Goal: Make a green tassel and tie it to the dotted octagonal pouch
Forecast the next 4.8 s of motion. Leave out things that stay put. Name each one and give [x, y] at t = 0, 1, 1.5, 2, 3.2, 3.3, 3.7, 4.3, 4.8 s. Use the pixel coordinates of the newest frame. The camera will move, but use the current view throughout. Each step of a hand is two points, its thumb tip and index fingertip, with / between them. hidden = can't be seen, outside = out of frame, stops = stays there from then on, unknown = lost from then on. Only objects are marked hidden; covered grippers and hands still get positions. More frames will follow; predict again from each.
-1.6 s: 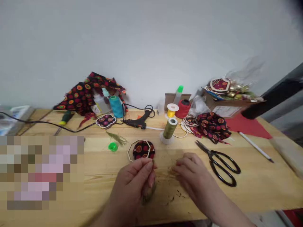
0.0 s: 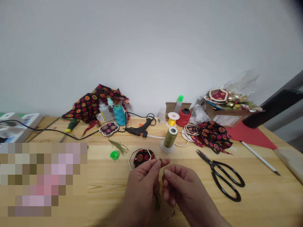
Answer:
olive green thread tassel: [158, 186] [159, 184] [161, 185] [163, 187] [165, 190] [164, 190] [163, 188] stops
left hand: [164, 160]/[169, 161] [166, 160]/[171, 161] [169, 167]/[173, 171] [172, 171]/[178, 176] [174, 172]/[179, 188] [174, 171]/[178, 184] [171, 168]/[174, 177] [168, 169]/[173, 183] [170, 170]/[173, 185]
right hand: [162, 170]/[164, 182] [158, 168]/[162, 182] [167, 175]/[163, 159] [168, 174]/[171, 176] [169, 165]/[174, 178] [170, 161]/[169, 174] [178, 159]/[172, 160] [178, 164]/[172, 158] [173, 170]/[173, 174]

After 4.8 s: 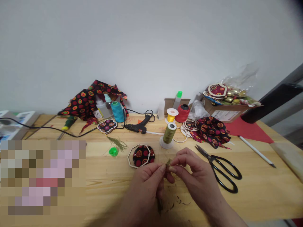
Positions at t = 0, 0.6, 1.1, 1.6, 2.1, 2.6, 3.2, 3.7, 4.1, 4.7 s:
left hand: [168, 164]/[172, 179] [168, 165]/[174, 176] [169, 170]/[174, 187] [165, 159]/[167, 166] [164, 159]/[166, 166] [164, 158]/[165, 165] [163, 156]/[165, 163] [167, 158]/[167, 168] [165, 157]/[167, 164] [165, 158]/[167, 165]
right hand: [171, 165]/[172, 168] [179, 153]/[173, 152] [171, 164]/[169, 171] [189, 150]/[187, 163] [162, 181]/[160, 168] [165, 187]/[168, 193] [166, 196]/[166, 200] [174, 167]/[172, 159] [164, 184]/[162, 184] [165, 186]/[166, 192]

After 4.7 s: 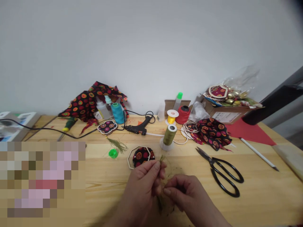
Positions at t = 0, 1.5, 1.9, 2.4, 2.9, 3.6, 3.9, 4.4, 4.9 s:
olive green thread tassel: [159, 184] [163, 191] [159, 187] stops
left hand: [165, 161]/[167, 168] [173, 175]/[174, 188] [167, 164]/[169, 172] [167, 162]/[168, 166] [168, 164]/[168, 170] [168, 165]/[167, 174] [169, 166]/[172, 171] [167, 161]/[169, 166] [168, 162]/[172, 166]
right hand: [165, 190]/[166, 196] [173, 168]/[173, 174] [174, 165]/[173, 170] [164, 175]/[159, 168] [160, 177]/[160, 182] [170, 167]/[169, 171] [172, 161]/[171, 166] [163, 173]/[163, 184] [160, 170]/[159, 181]

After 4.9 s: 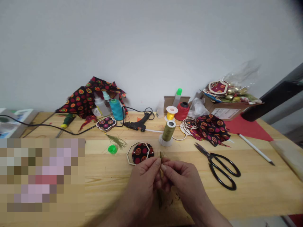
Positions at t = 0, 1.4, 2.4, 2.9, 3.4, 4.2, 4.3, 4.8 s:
olive green thread tassel: [160, 180] [162, 180] [162, 178] [159, 178] [160, 179] [160, 180] [159, 180] [165, 184]
left hand: [167, 157]/[171, 160] [167, 162]/[169, 164] [171, 162]/[167, 162] [167, 159]/[166, 159] [166, 159]/[166, 165] [165, 157]/[163, 162] [166, 156]/[164, 163] [173, 169]/[172, 181]
right hand: [159, 165]/[157, 176] [165, 168]/[158, 177] [166, 170]/[157, 173] [167, 174]/[158, 174] [172, 166]/[167, 149] [167, 180]/[161, 189] [167, 180]/[160, 185] [169, 179]/[165, 166]

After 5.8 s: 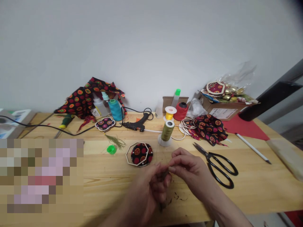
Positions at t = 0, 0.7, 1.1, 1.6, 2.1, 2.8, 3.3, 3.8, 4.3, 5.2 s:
olive green thread tassel: [164, 178] [165, 182] [165, 177] [165, 177] [161, 181] [172, 161] [173, 158] [165, 170] [164, 186] [157, 192]
left hand: [165, 162]/[172, 171] [174, 167]/[171, 178] [173, 166]/[170, 177] [173, 168]/[169, 180] [172, 168]/[168, 180] [166, 170]/[168, 181] [154, 160]/[153, 145] [167, 170]/[171, 181] [164, 168]/[166, 173] [161, 160]/[160, 162]
right hand: [169, 168]/[167, 168] [172, 164]/[171, 170] [170, 174]/[164, 169] [170, 173]/[166, 165] [166, 169]/[168, 167] [179, 149]/[182, 153] [180, 140]/[182, 145] [172, 165]/[169, 174] [171, 201]/[170, 213] outside/[153, 226]

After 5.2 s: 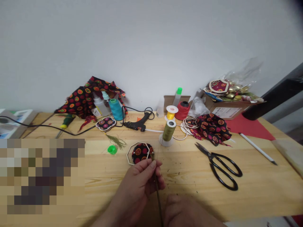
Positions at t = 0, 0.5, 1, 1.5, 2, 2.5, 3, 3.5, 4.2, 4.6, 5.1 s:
olive green thread tassel: [158, 194] [153, 201] [149, 195] [150, 198] hidden hidden hidden [153, 185] [155, 185] [152, 183] [153, 181]
black scissors: [217, 163] [217, 163] [217, 163] [212, 166] [193, 194] [189, 195] [191, 194] [192, 194] [197, 196] [220, 169] [224, 170]
left hand: [162, 161]/[161, 164] [161, 162]/[161, 166] [161, 167]/[163, 172] [162, 168]/[165, 174] [162, 170]/[164, 176] [166, 176]/[167, 190] [165, 178]/[169, 190] [157, 167]/[160, 173] [161, 158]/[160, 167] [155, 153]/[154, 161] [157, 154]/[157, 162]
right hand: outside outside [222, 166]/[219, 160] [217, 174]/[212, 167] [204, 224]/[191, 204] [201, 218]/[193, 212] [201, 213]/[198, 217] [202, 214]/[199, 219] [201, 211]/[199, 213] [222, 173]/[220, 173] [176, 168]/[173, 170]

